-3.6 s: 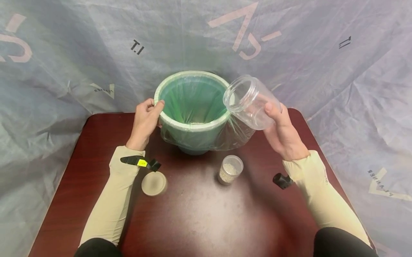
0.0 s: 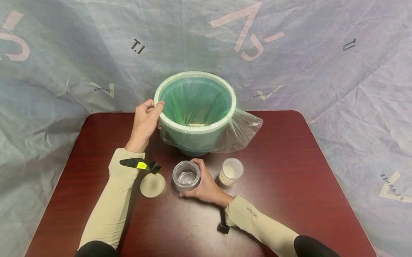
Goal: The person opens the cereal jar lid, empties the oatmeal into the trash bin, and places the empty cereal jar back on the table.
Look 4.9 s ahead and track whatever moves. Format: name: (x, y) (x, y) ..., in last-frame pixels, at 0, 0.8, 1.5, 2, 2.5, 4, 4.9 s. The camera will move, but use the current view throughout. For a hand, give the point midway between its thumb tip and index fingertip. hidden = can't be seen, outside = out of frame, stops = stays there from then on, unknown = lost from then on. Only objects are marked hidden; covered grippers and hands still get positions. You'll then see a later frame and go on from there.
small clear jar of oatmeal: (230, 173) (230, 173) (230, 173) (230, 173) (230, 174) (235, 177) (240, 183)
left hand: (163, 106) (162, 106) (162, 107) (163, 107) (162, 107) (162, 107) (145, 113)
right hand: (185, 179) (190, 181) (203, 203) (240, 194) (229, 176) (227, 179) (232, 184)

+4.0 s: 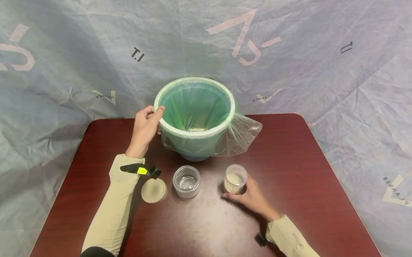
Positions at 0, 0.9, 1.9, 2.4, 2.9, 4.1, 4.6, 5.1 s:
small clear jar of oatmeal: (235, 181) (239, 186) (244, 199) (246, 204) (244, 208) (240, 202) stops
small translucent jar lid: (236, 175) (237, 178) (230, 194) (230, 200) (228, 204) (230, 197) (230, 195) (230, 193)
left hand: (162, 112) (145, 118) (231, 199) (238, 200) (237, 203) (235, 192) (235, 191) (234, 189)
right hand: (228, 183) (233, 188) (240, 204) (240, 211) (237, 216) (235, 206) (235, 204) (235, 201)

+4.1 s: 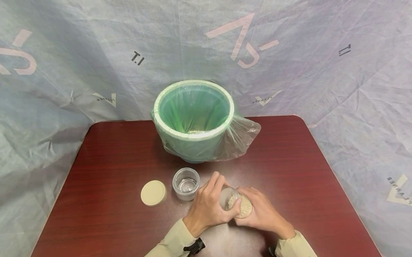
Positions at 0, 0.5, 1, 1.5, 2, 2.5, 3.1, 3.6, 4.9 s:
small clear jar of oatmeal: (239, 204) (239, 203) (240, 201) (241, 199) (243, 197) (250, 199) (250, 197) (250, 193) (247, 182)
small translucent jar lid: (229, 199) (228, 197) (229, 195) (229, 192) (231, 189) (237, 194) (238, 190) (237, 186) (234, 177)
left hand: (234, 195) (235, 193) (233, 191) (233, 187) (236, 186) (243, 194) (242, 188) (241, 184) (238, 175)
right hand: (234, 209) (235, 207) (235, 204) (236, 200) (239, 199) (246, 206) (244, 206) (243, 200) (245, 185)

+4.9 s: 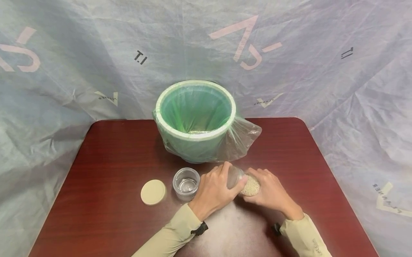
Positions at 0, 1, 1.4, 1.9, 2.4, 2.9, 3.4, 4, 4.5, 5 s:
small clear jar of oatmeal: (247, 183) (251, 200) (251, 198) (249, 194) (248, 188) (248, 189) (251, 197) (249, 194) (249, 187) (247, 183)
small translucent jar lid: (234, 178) (238, 192) (237, 190) (237, 187) (235, 181) (237, 183) (238, 193) (236, 188) (235, 181) (233, 178)
left hand: (238, 176) (245, 192) (244, 190) (242, 187) (238, 179) (242, 184) (246, 190) (240, 187) (238, 180) (235, 177)
right hand: (245, 186) (249, 214) (247, 212) (242, 204) (244, 189) (244, 195) (246, 205) (246, 202) (244, 192) (246, 183)

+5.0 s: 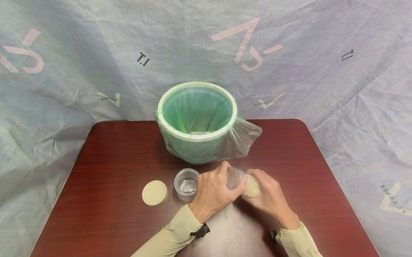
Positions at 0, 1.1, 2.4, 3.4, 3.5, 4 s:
small clear jar of oatmeal: (248, 184) (253, 196) (253, 188) (267, 179) stops
small translucent jar lid: (234, 178) (239, 190) (235, 180) (235, 189) (233, 189) (232, 192)
left hand: (236, 177) (247, 191) (241, 178) (239, 189) (238, 190) (235, 193)
right hand: (247, 184) (247, 205) (249, 191) (261, 184) stops

